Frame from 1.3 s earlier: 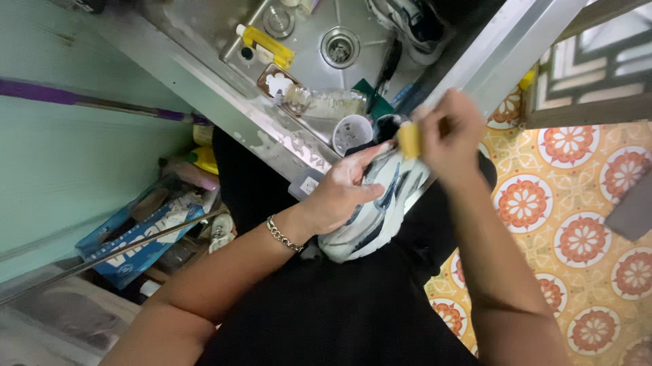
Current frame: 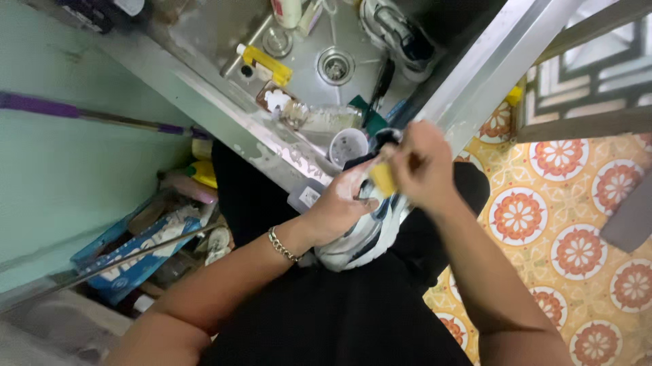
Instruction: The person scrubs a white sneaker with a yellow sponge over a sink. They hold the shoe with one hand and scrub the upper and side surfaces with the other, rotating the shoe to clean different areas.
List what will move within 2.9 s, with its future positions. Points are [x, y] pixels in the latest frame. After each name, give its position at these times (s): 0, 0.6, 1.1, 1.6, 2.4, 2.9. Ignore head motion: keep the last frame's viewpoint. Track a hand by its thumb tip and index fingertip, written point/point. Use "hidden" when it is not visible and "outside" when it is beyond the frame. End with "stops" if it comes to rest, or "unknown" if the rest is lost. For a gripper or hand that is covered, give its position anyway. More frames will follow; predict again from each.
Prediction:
white sneaker with navy accents: [369, 216] [372, 214] [367, 218] [365, 214] [320, 144] [285, 131]
yellow sponge: [383, 178] [395, 149] [381, 173] [395, 156] [337, 9] [337, 9]
left hand: [382, 206]/[386, 157] [382, 205]/[382, 159] [382, 207]/[378, 157] [377, 199]/[375, 152] [321, 165]/[336, 178] [284, 173]/[286, 166]
right hand: [384, 144]/[400, 160] [401, 117]/[417, 136] [379, 140]/[398, 157] [407, 123]/[416, 139] [328, 188]/[327, 138] [304, 185]/[293, 135]

